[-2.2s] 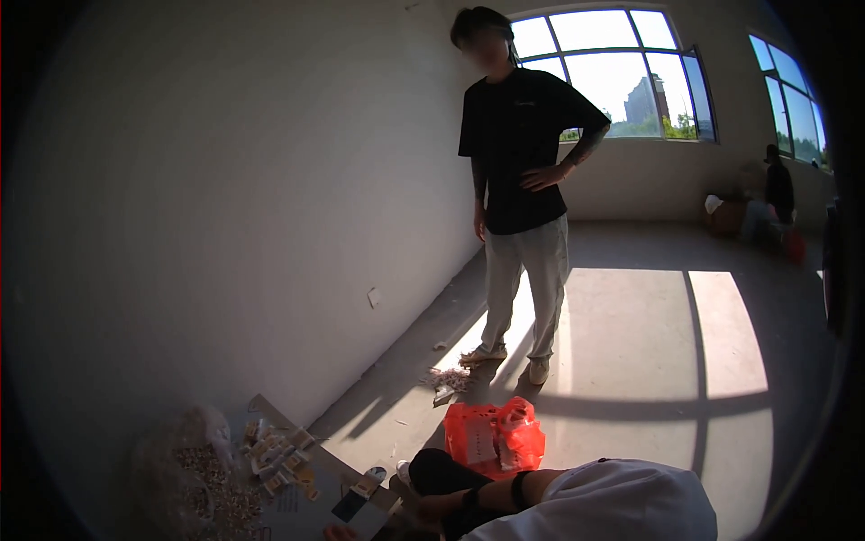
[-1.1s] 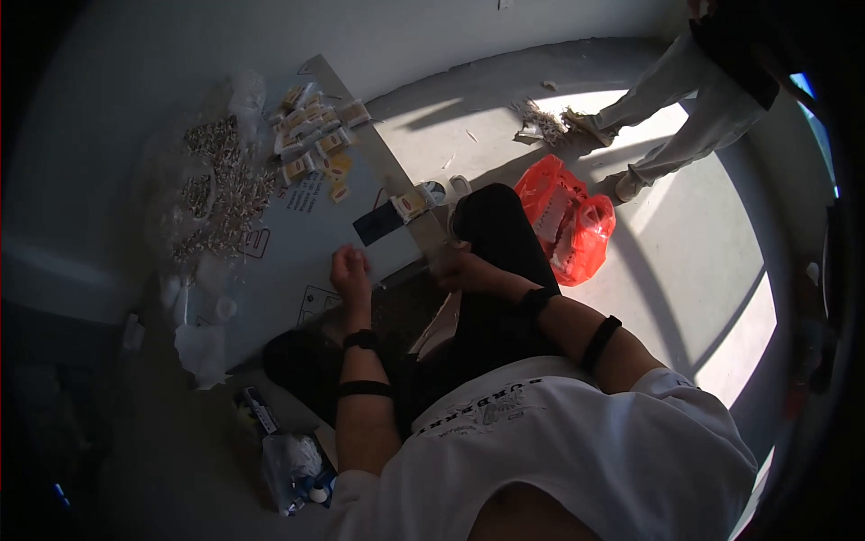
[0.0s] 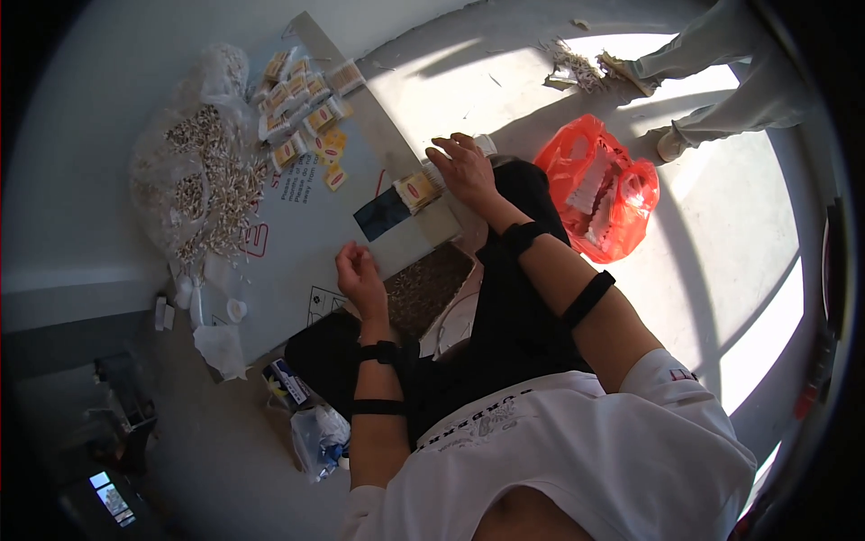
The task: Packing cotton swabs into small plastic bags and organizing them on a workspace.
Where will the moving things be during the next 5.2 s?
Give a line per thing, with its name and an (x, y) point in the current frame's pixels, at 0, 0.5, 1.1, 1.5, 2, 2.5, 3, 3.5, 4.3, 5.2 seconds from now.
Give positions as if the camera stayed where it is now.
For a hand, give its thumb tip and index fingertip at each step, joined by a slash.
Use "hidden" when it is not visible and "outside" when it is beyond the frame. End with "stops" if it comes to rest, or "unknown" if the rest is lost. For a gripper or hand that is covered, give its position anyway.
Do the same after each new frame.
left hand: (363, 250)/(354, 241) (365, 255)/(355, 246) (367, 254)/(357, 245) (364, 251)/(352, 240) (374, 192)/(366, 177) (384, 191)/(368, 175) (385, 194)/(369, 175) (377, 234)/(374, 238) stops
right hand: (434, 151)/(443, 139) (419, 152)/(437, 169) (422, 162)/(439, 173) (424, 158)/(443, 171) (431, 157)/(436, 177) (433, 157)/(435, 176) (428, 156)/(436, 175) (454, 146)/(451, 159) (439, 155)/(441, 171) (430, 162)/(430, 168)

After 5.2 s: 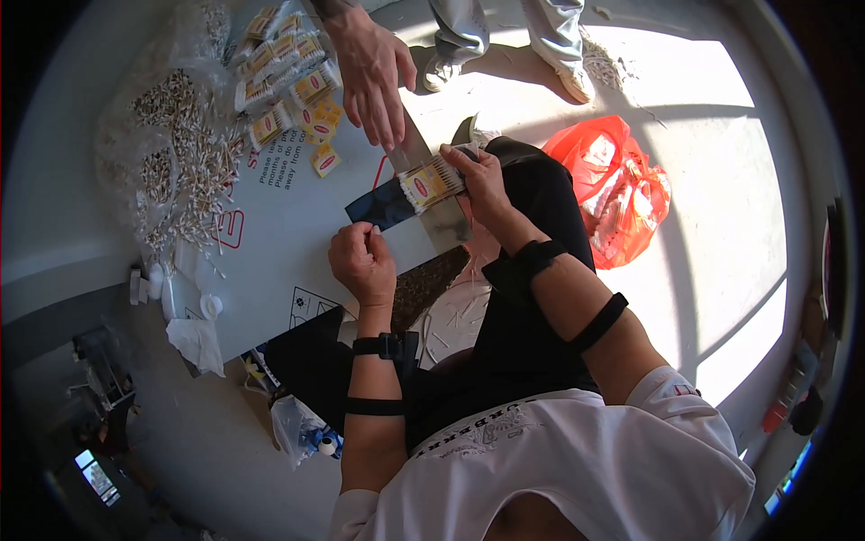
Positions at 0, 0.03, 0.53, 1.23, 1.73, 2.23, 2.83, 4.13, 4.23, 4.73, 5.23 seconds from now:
small bunch of loose cotton swabs: hidden hidden hidden hidden hidden hidden hidden hidden hidden (260, 221) (279, 218)
left hand: (374, 227)/(371, 229) (374, 227)/(371, 229) (375, 227)/(372, 229) (374, 228)/(371, 228) (383, 187)/(367, 165) (377, 190)/(369, 163) (383, 182)/(375, 159) (241, 236)/(221, 225) (231, 237)/(218, 224) (282, 223)/(275, 216) (255, 246)/(248, 241)
right hand: (443, 149)/(440, 154) (442, 150)/(440, 154) (435, 155)/(436, 156) (436, 154)/(435, 159) (449, 146)/(444, 163) (437, 155)/(442, 169) (450, 148)/(453, 169) (403, 202)/(404, 197) (353, 219)/(354, 213) (265, 199)/(264, 194) (329, 233)/(322, 224)

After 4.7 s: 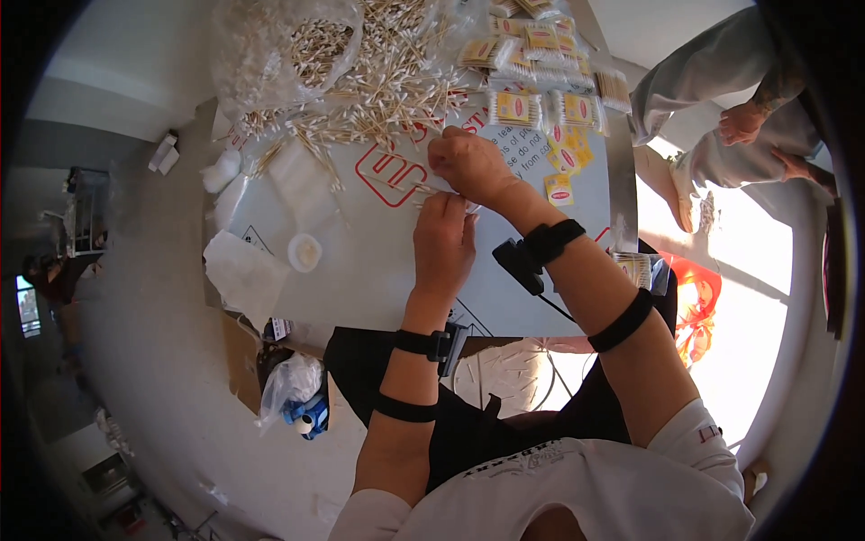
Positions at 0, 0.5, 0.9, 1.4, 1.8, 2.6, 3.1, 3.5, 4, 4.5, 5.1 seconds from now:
small bunch of loose cotton swabs: (435, 193) (462, 206) (462, 206) (462, 206) (462, 206) (470, 212) (506, 303) (493, 293) (494, 246) stops
left hand: (460, 212)/(462, 202) (394, 209)/(395, 202) (408, 191)/(405, 179) (423, 172)/(419, 164) (414, 221)/(402, 221) (405, 204)/(409, 196) (452, 216)/(452, 193) (446, 191)/(445, 181) (412, 169)/(408, 152) (400, 140)/(389, 143) (415, 136)/(409, 130)
right hand: (438, 169)/(439, 162) (505, 254)/(508, 243) (520, 299)/(532, 276) (521, 223)/(538, 222) (559, 286)/(552, 265) (506, 237)/(513, 225) (537, 332)/(538, 306) (492, 297)/(502, 285) (518, 258)/(531, 239) (513, 264)/(520, 235) (512, 266)/(516, 228)

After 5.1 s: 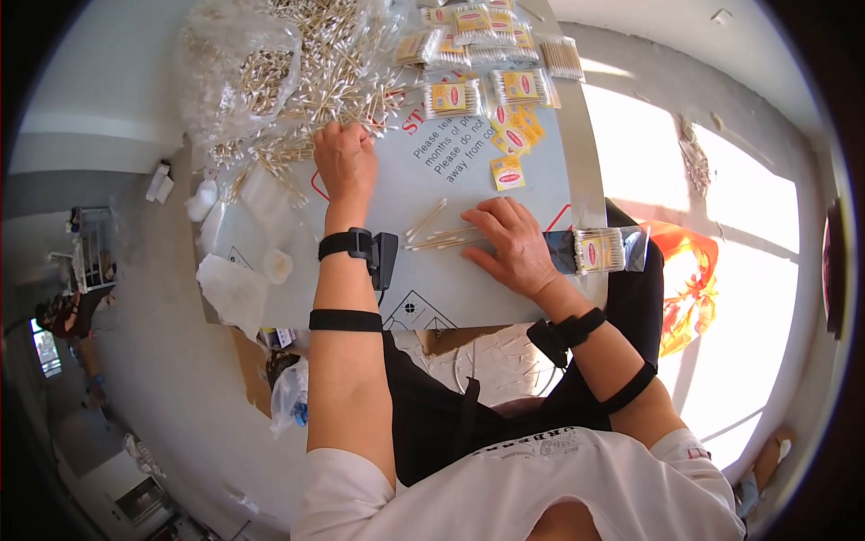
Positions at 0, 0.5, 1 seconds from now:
left hand: (369, 139)/(361, 134) (417, 217)/(416, 203) (426, 213)/(425, 191)
right hand: (473, 254)/(471, 216) (479, 247)/(477, 229) (488, 219)/(482, 191)

